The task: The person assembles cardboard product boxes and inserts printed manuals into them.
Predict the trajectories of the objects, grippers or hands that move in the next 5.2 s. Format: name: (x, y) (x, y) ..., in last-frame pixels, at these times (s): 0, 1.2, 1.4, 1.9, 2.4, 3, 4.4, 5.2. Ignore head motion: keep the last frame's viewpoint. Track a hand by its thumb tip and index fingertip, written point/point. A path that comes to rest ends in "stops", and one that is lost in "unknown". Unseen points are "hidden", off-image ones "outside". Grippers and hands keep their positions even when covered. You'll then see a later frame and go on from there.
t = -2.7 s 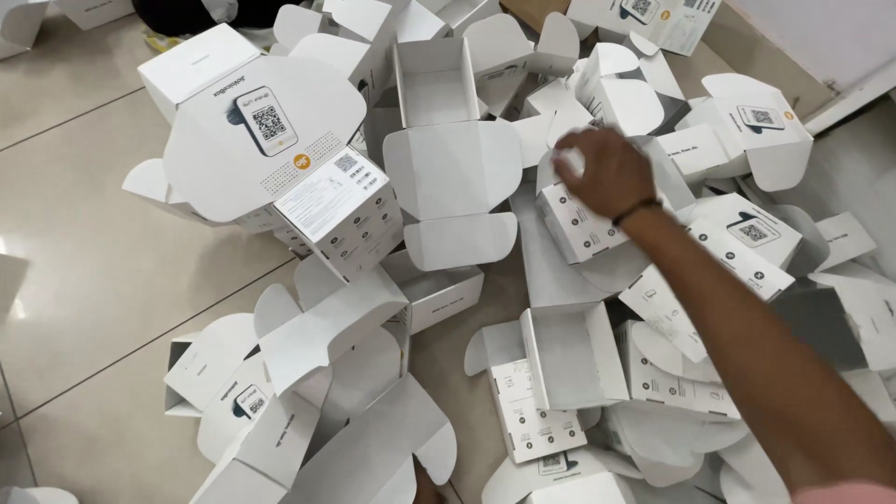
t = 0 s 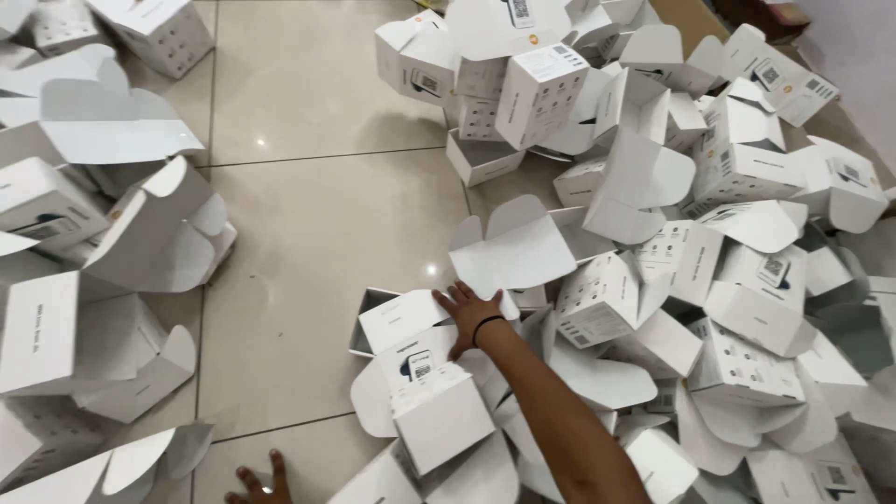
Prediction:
white cardboard product box: (389, 319) (389, 319) (389, 319) (389, 319) (346, 362) (319, 412) outside outside
white cardboard product box: (437, 406) (437, 406) (437, 406) (437, 406) (437, 406) outside outside outside
white cardboard product box: (381, 483) (381, 483) (381, 483) outside outside outside stops
white cardboard product box: (599, 298) (579, 344) (591, 355) (583, 294) (583, 294) (583, 294) hidden hidden
right hand: (453, 362)/(435, 289) (572, 454)/(576, 493) outside outside outside outside outside outside

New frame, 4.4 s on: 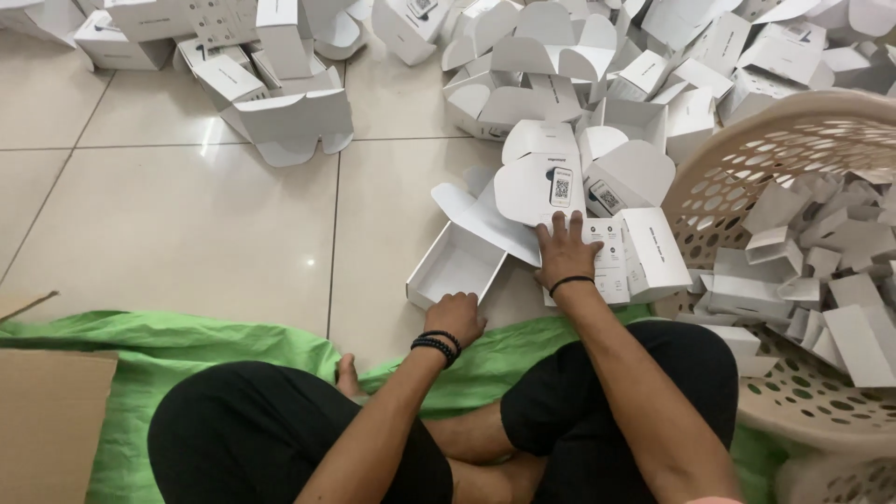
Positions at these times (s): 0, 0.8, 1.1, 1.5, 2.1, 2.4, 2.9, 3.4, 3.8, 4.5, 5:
white cardboard product box: (459, 263) (460, 274) (434, 282) (434, 288) (433, 289) (441, 294) (446, 301) (441, 302) (414, 299) stops
white cardboard product box: (577, 245) (555, 234) (554, 231) (550, 245) (553, 269) (553, 267) (568, 261) (537, 255) stops
left hand: (480, 318)/(469, 312) (475, 330)/(464, 333) (484, 331)/(464, 336) (480, 334)/(462, 337) (480, 335)/(464, 338) (487, 344)/(471, 344) (485, 350)/(478, 351) (475, 355)/(466, 346) (136, 440)/(100, 406) outside outside
right hand: (538, 275)/(540, 228) (543, 262)/(548, 233) (596, 206)/(601, 200) (596, 240)/(623, 225) (577, 310)/(581, 302) (548, 296)/(529, 284) (534, 305)/(521, 291) (477, 326)/(471, 311) (340, 347)/(329, 336) outside outside

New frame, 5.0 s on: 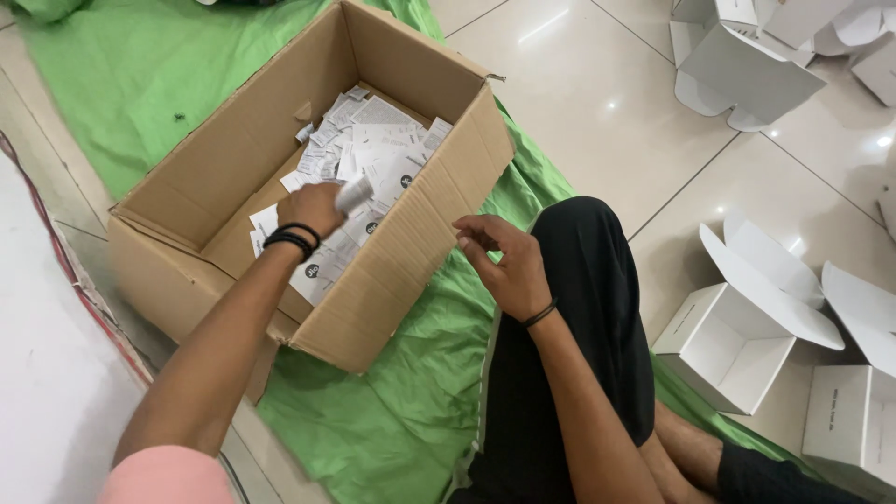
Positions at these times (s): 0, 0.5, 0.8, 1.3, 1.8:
white Jio printed manual: (353, 193) (441, 229) (503, 193) (497, 199) (504, 201)
bunch of white printed manuals: (381, 151) (381, 151) (381, 151) (396, 128) (366, 145)
left hand: (339, 216)/(334, 203) (424, 213)/(421, 216) (339, 170)/(334, 144) (412, 185)/(426, 149) (343, 185)/(361, 152)
right hand: (461, 238)/(460, 223) (467, 239)/(455, 218) (504, 219)/(501, 200) (501, 224)/(498, 196) (506, 226)/(503, 201)

